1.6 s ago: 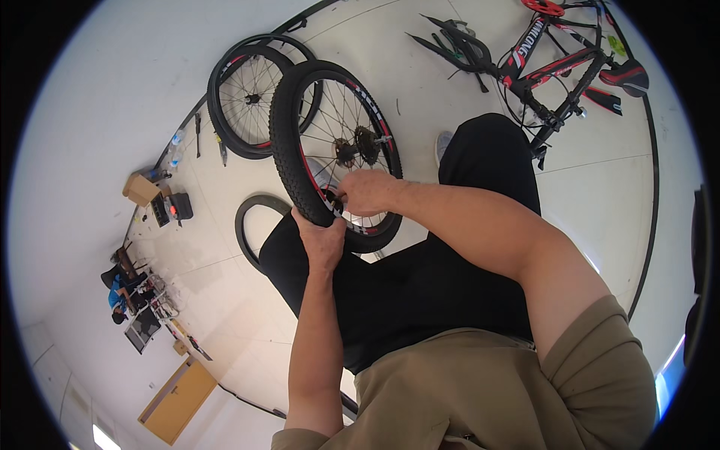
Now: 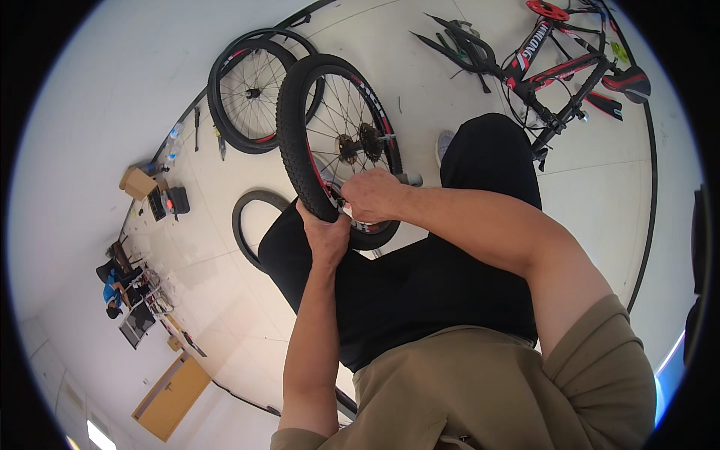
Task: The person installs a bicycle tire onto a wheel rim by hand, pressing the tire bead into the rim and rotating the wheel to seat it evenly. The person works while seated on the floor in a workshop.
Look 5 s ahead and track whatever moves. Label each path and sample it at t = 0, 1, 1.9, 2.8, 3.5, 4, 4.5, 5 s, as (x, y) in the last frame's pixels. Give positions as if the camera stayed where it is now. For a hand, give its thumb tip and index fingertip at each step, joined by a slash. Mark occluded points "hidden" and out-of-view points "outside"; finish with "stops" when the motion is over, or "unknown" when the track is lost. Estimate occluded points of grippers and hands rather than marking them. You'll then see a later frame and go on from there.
gray-handled screwdriver: (374, 193) (372, 188) (371, 192) (372, 191) (362, 178) (358, 177) (357, 178) (356, 185)
left hand: (342, 210)/(316, 192) (337, 213)/(310, 195) (339, 214)/(315, 199) (342, 208)/(315, 199) (344, 206)/(330, 203) (332, 195)/(320, 196) (333, 198)/(322, 199) (334, 200)/(325, 201)
right hand: (354, 208)/(362, 202) (353, 203)/(352, 199) (358, 205)/(361, 202) (341, 212)/(357, 201) (332, 197)/(353, 191) (329, 193)/(346, 186) (343, 187)/(346, 186) (337, 205)/(354, 194)

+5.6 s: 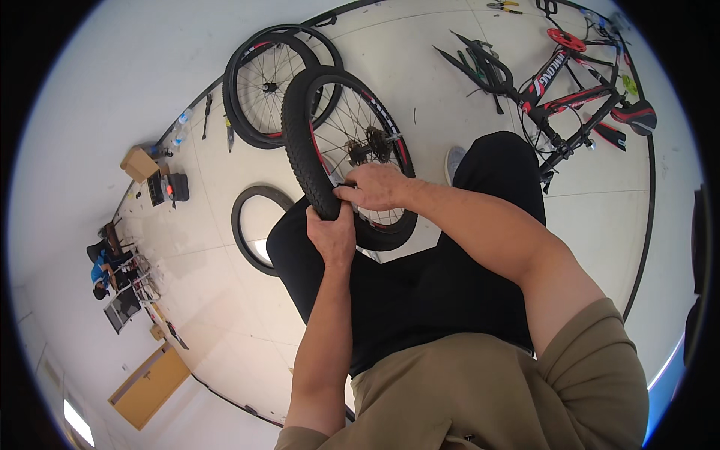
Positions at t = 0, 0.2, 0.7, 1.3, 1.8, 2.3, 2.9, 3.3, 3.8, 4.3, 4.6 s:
gray-handled screwdriver: (368, 183) (366, 185) (366, 187) (367, 190) (369, 180) (373, 169) (374, 175) (375, 169) (373, 173) (375, 177) (359, 173)
left hand: (346, 196)/(330, 202) (345, 197)/(329, 201) (343, 201)/(328, 203) (346, 203)/(330, 204) (343, 206)/(328, 200) (341, 206)/(326, 201) (318, 169)/(310, 174) (320, 176)/(313, 182) (319, 175)/(315, 178) (322, 175)/(315, 176) (326, 179)/(319, 179)
right hand: (339, 194)/(356, 194) (338, 196)/(355, 195) (340, 201)/(358, 193) (342, 205)/(361, 197) (359, 193)/(353, 192) (352, 188)/(348, 187) (345, 192)/(348, 191) (355, 196)/(355, 193) (347, 196)/(348, 195) (347, 192)/(350, 192) (331, 185)/(340, 185)

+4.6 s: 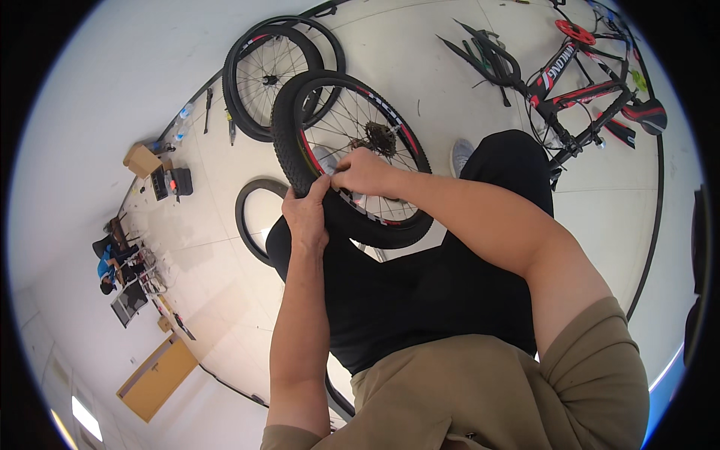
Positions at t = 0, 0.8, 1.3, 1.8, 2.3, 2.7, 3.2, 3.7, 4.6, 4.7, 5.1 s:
bicycle rear wheel with knobby black tire: (352, 159) (357, 164) (359, 159) (349, 167) (345, 164) (340, 172) (346, 171) stops
gray-handled screwdriver: (360, 170) (353, 179) (350, 173) (358, 170) (382, 151) (375, 171) (367, 188) (371, 176) (362, 180) stops
left hand: (326, 177)/(320, 176) (351, 207)/(318, 188) (343, 204)/(319, 178) (341, 192)/(308, 169) (335, 176)/(322, 164) (322, 182)/(319, 174) (323, 179)/(319, 168) (317, 178)/(320, 169) (313, 184)/(316, 175) stops
right hand: (332, 182)/(341, 182) (321, 183)/(330, 181) (319, 169)/(329, 172) (318, 162)/(326, 173) (359, 142)/(354, 135) (376, 186)/(374, 168) (375, 198)/(375, 186) (372, 185)/(365, 167) (369, 193)/(368, 182) (365, 196)/(364, 186) (371, 187)/(365, 174)

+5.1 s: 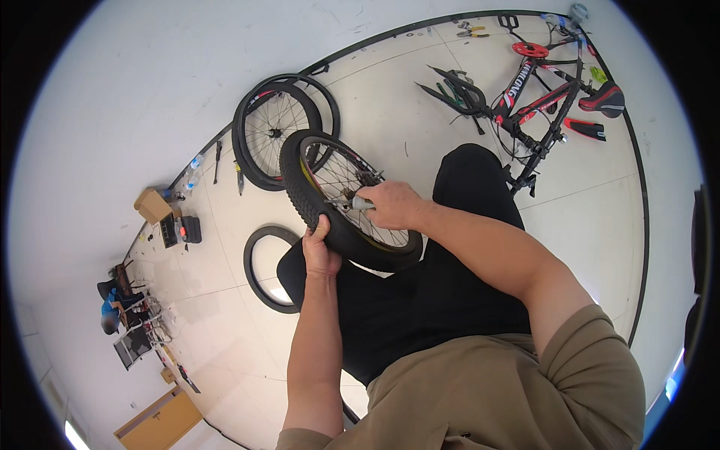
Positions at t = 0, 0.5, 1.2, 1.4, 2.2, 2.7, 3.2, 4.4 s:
gray-handled screwdriver: (361, 202) (362, 203) (351, 199) (351, 201) (342, 206) (339, 204) (339, 202) (345, 197)
left hand: (323, 214)/(326, 207) (322, 213)/(328, 207) (326, 216)/(328, 210) (328, 215)/(329, 209) (314, 193)/(291, 198) (304, 193)/(305, 193) (307, 191)/(304, 190) (315, 184)/(319, 191)
right hand: (370, 211)/(364, 201) (379, 206)/(371, 200) (361, 204)/(354, 201) (359, 207)/(352, 204) (362, 207)/(357, 205) (358, 206)/(352, 207) (357, 203)/(351, 204) (367, 199)/(364, 197)

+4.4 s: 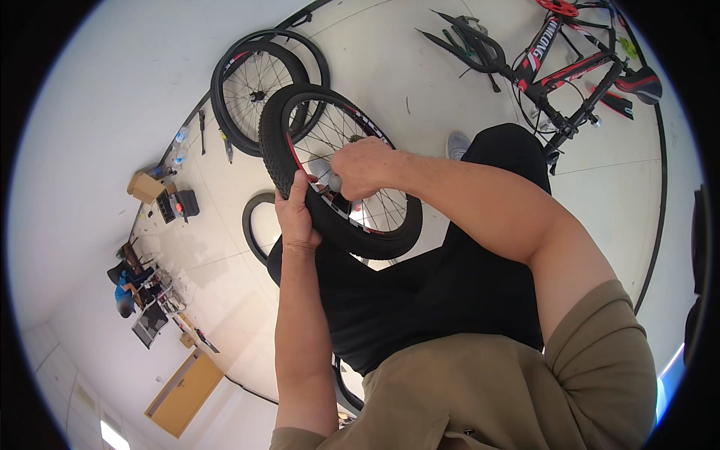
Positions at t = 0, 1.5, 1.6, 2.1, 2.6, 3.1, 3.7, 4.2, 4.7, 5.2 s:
gray-handled screwdriver: (335, 182) (331, 184) (331, 184) (339, 184) (332, 168) (328, 179) (327, 179) (326, 179) (326, 176) (322, 162)
left hand: (298, 172)/(305, 175) (277, 194)/(308, 185) (278, 195)/(310, 186) (291, 190)/(313, 189) (300, 193)/(317, 190) (304, 213)/(320, 200) (287, 164)/(292, 170) (282, 164)/(299, 169) (276, 177)/(305, 180) (279, 174)/(312, 178)
right hand: (360, 184)/(357, 178) (345, 193)/(339, 187) (346, 194)/(339, 188) (341, 198)/(345, 184) (338, 182)/(329, 167) (342, 188)/(337, 182) (344, 186)/(340, 179) (341, 186)/(339, 181) (338, 182)/(333, 176) (336, 170)/(331, 165)

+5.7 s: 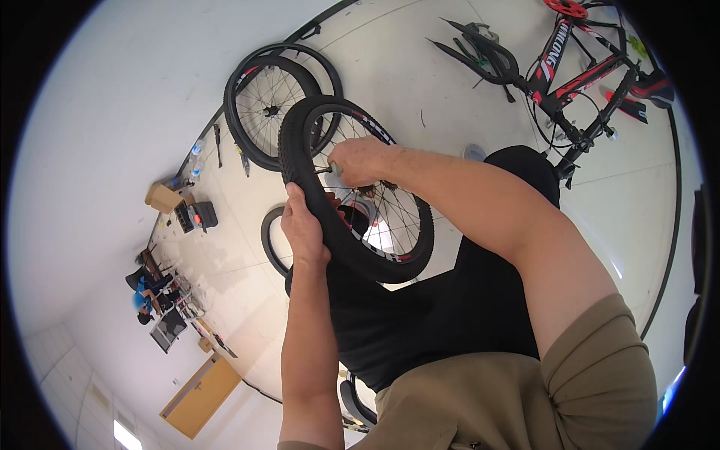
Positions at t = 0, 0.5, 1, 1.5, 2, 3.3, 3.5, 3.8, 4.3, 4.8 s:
bicycle rear wheel with knobby black tire: (356, 188) (352, 182) (352, 180) (353, 181) (351, 184) (350, 186) (351, 184) (350, 184) (352, 183) (345, 178)
gray-handled screwdriver: (336, 169) (346, 179) (349, 182) (353, 190) (360, 178) (343, 186) (343, 187) (344, 189) stops
left hand: (288, 182)/(321, 191) (284, 173)/(317, 179) (287, 171)/(316, 179) (287, 169)/(316, 177) (284, 170)/(314, 177) (273, 178)/(307, 182) (274, 177)/(308, 178) (273, 173)/(311, 179) (274, 166)/(307, 172) (261, 171)/(283, 165)
right hand: (349, 174)/(341, 172) (348, 191)/(353, 197) (347, 200)/(348, 205) (352, 203)/(350, 210) (376, 184)/(370, 180) (358, 191)/(345, 186) (353, 201)/(337, 188) (355, 197)/(342, 189) (360, 198)/(348, 202) (357, 201)/(341, 194)

